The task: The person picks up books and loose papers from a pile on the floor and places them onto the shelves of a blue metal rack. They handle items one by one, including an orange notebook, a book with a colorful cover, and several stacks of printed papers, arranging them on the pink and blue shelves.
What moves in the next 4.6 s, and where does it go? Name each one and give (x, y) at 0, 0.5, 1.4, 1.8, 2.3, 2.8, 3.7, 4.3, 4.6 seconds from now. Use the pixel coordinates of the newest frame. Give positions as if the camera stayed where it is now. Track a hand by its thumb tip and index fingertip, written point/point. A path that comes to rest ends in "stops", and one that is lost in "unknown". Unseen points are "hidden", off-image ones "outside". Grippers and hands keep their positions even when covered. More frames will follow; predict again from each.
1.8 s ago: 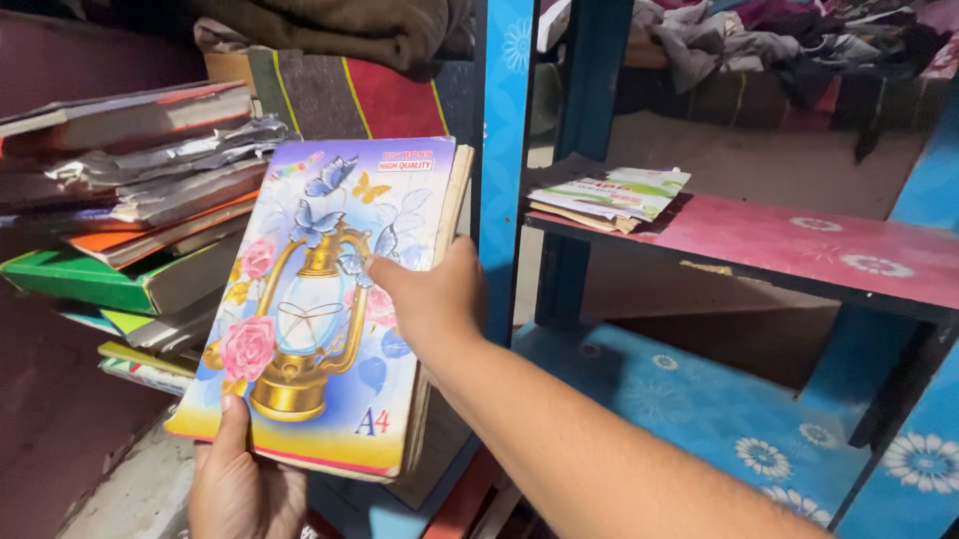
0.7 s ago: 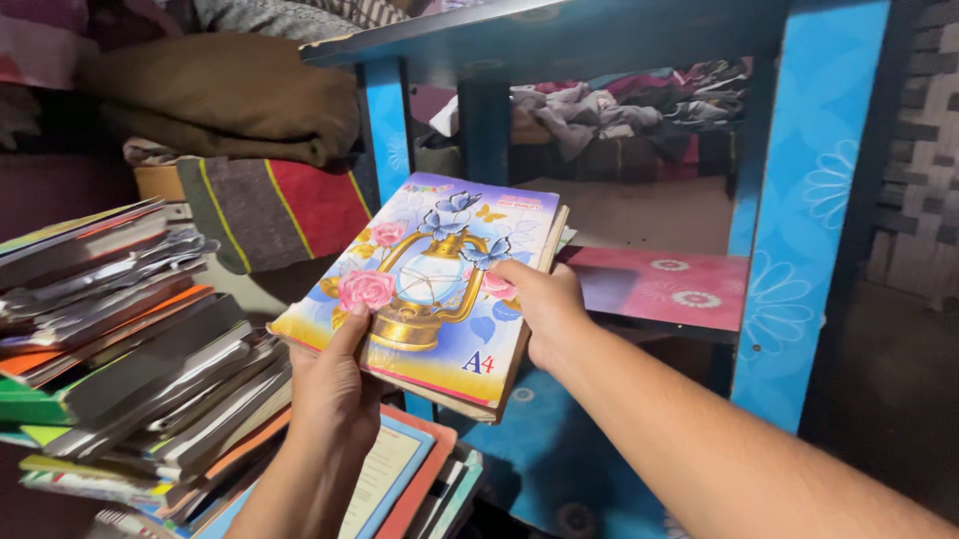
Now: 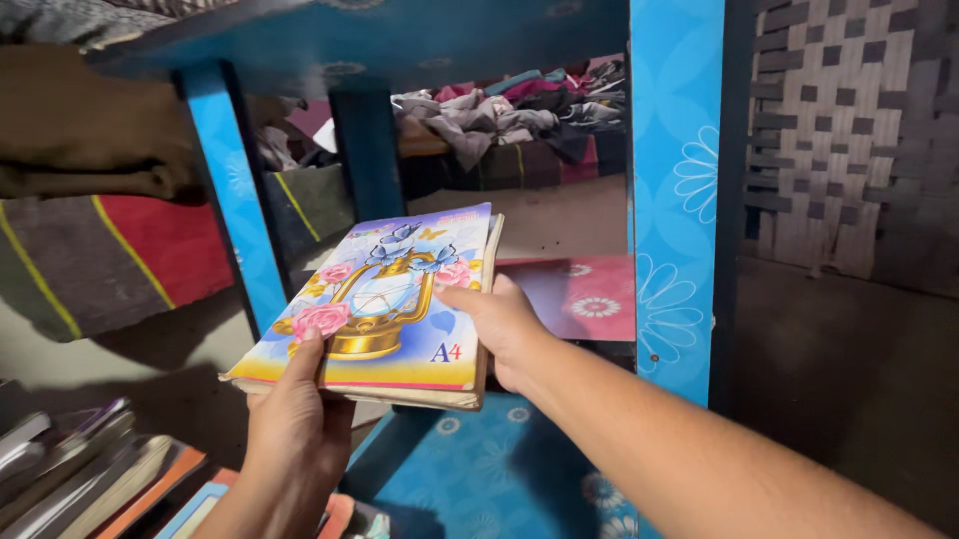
A4 notebook with colorful lantern cover: (382, 299) (462, 266) (459, 256) (368, 262) (373, 285) (386, 271) (395, 272) (380, 271) (383, 274)
left hand: (312, 330)/(308, 328) (406, 285)/(406, 292) (403, 260)/(406, 265) (321, 259)/(278, 270) (334, 294)/(291, 299) (332, 287)/(313, 287) (390, 293)/(366, 279) (391, 300)/(383, 276) (384, 308)/(354, 261)
right hand: (439, 290)/(436, 279) (517, 246)/(506, 246) (518, 251)/(528, 234) (411, 239)/(417, 224) (422, 272)/(437, 253) (417, 268)/(435, 259) (422, 271)/(424, 259) (410, 269)/(419, 257) (381, 291)/(374, 250)

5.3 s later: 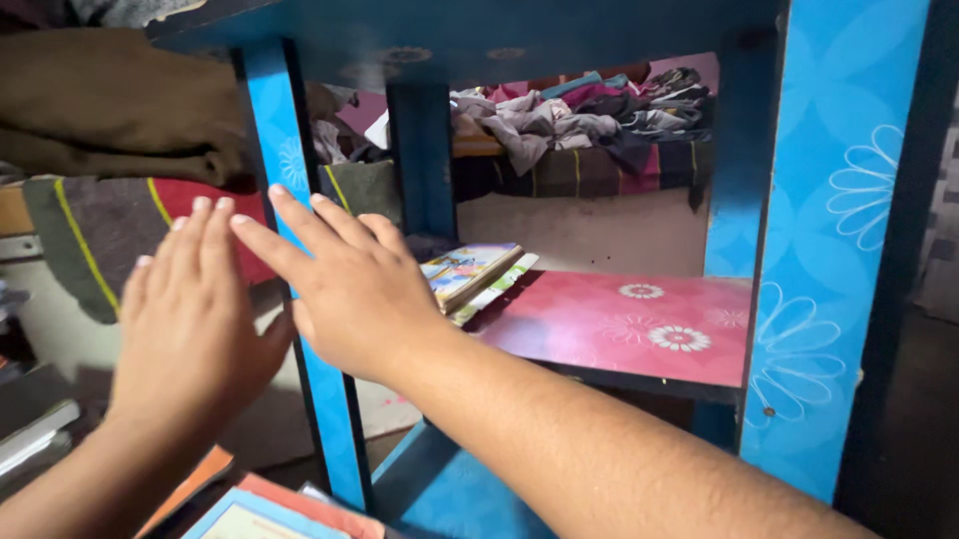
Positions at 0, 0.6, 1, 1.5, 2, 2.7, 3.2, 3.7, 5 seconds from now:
light blue book with cream text panel: (262, 524) (262, 524) (262, 524) (262, 524) (262, 524) (262, 524) outside outside (144, 332)
left hand: (284, 310)/(216, 201) (114, 535)/(37, 428) outside outside outside outside outside outside (49, 450)/(61, 426)
right hand: (303, 292)/(237, 212) (181, 494)/(70, 447) outside outside outside outside outside outside (279, 329)/(279, 298)

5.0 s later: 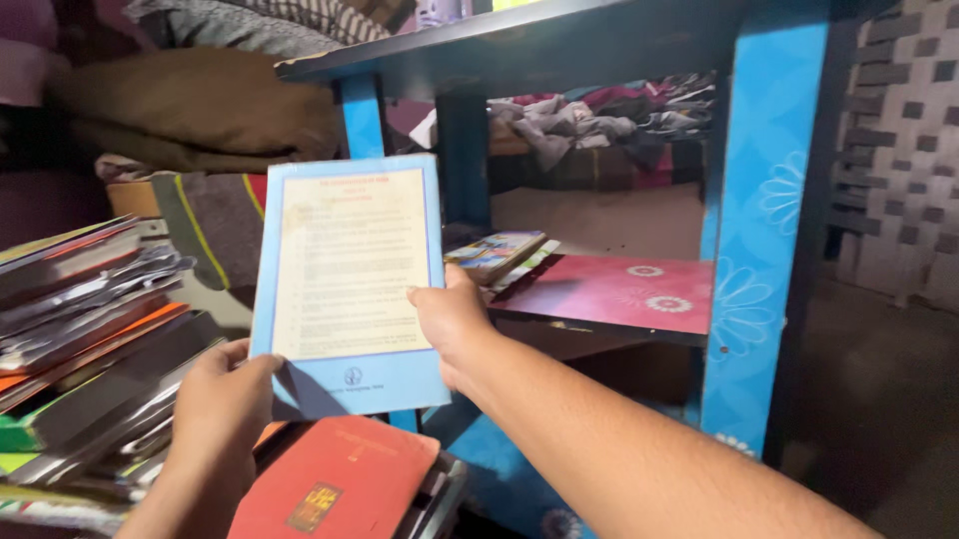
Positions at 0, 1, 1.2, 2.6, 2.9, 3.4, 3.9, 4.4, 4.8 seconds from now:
light blue book with cream text panel: (352, 284) (499, 264) (497, 241) (469, 255) (469, 254) (467, 253) (474, 250) (468, 251) (476, 249)
left hand: (276, 357)/(271, 347) (450, 279)/(444, 275) (461, 247)/(451, 231) (456, 263)/(432, 260) (475, 263)/(443, 262) (491, 274)/(461, 267) (496, 283)/(480, 264) (483, 273)/(478, 267) (450, 304)/(444, 255)
right hand: (408, 290)/(402, 271) (559, 285)/(557, 262) (548, 262)/(556, 245) (487, 282)/(512, 249) (491, 271)/(507, 257) (497, 263)/(490, 270) (496, 267)/(487, 273) (485, 271)/(477, 268) (457, 305)/(452, 257)

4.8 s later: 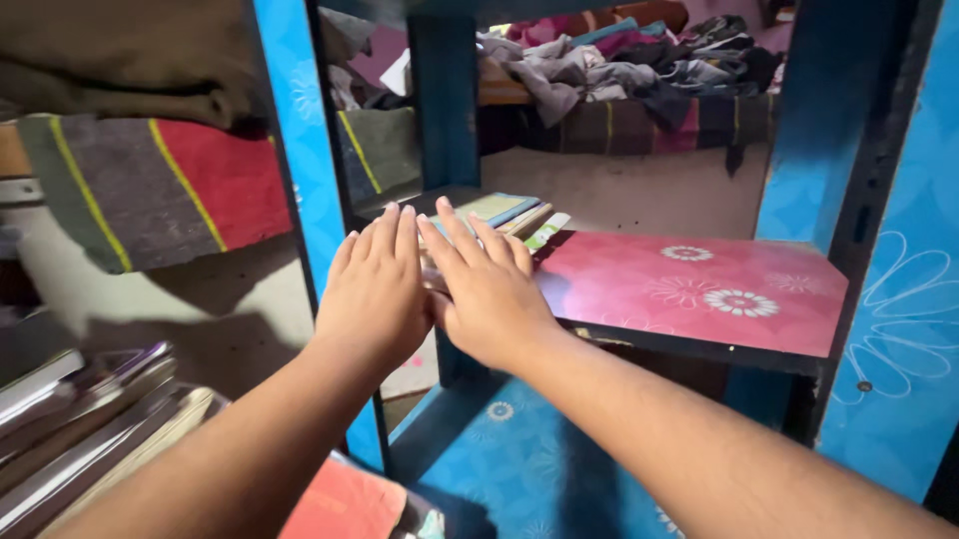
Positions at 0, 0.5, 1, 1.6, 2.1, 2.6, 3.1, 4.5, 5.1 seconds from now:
red-orange book with pictures on its cover: (345, 506) (345, 506) (345, 506) (345, 506) outside outside outside outside (280, 341)
left hand: (418, 292)/(407, 213) outside/(103, 425) outside outside outside outside outside outside (41, 407)/(86, 417)
right hand: (427, 295)/(418, 214) outside/(169, 382) outside outside outside outside outside outside/(122, 270) (391, 304)/(371, 316)

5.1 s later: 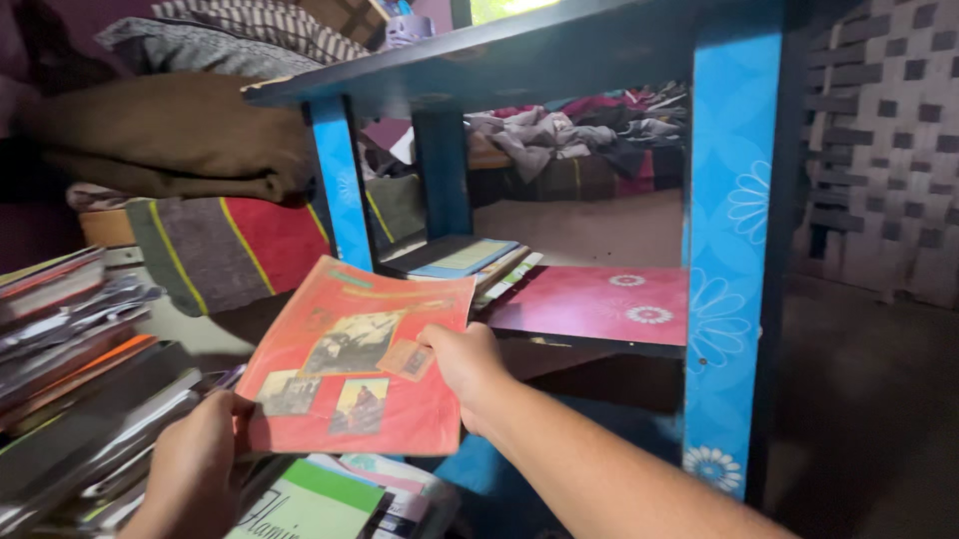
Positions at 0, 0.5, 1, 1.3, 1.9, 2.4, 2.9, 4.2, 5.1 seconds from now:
red-orange book with pictures on its cover: (360, 359) (444, 319) (513, 280) (544, 275) (554, 299) (566, 307) (563, 305) (572, 302) (574, 297)
left hand: (240, 400)/(255, 407) (334, 362)/(335, 367) (439, 297)/(443, 307) (483, 302)/(487, 311) (502, 305)/(489, 297) (571, 330)/(530, 306) (570, 339)/(538, 308) (567, 335)/(539, 316) (571, 323)/(530, 308)
right hand: (421, 334)/(410, 341) (534, 308)/(529, 296) (597, 261)/(590, 251) (615, 268)/(615, 257) (629, 273)/(626, 265) (639, 289)/(630, 283) (625, 290)/(635, 276) (599, 330)/(611, 316) (594, 328)/(629, 295)

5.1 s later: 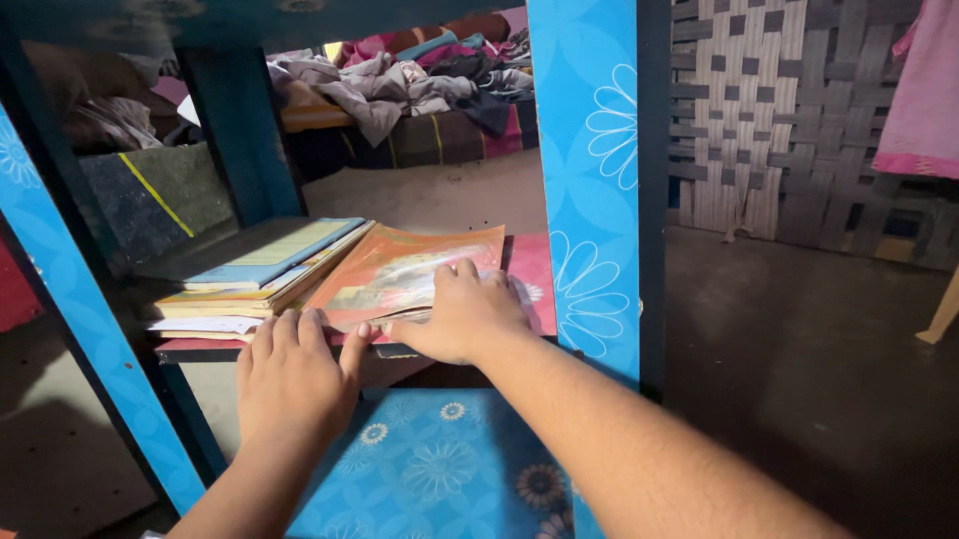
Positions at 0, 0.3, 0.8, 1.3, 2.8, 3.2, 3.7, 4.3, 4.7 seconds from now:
left hand: (366, 331)/(311, 316) (366, 336)/(320, 292) (345, 358)/(312, 287) (159, 401)/(86, 258) outside outside outside outside outside
right hand: (392, 338)/(449, 278) (405, 312)/(436, 283) (391, 328)/(413, 237) (184, 371)/(99, 235) outside outside outside outside outside

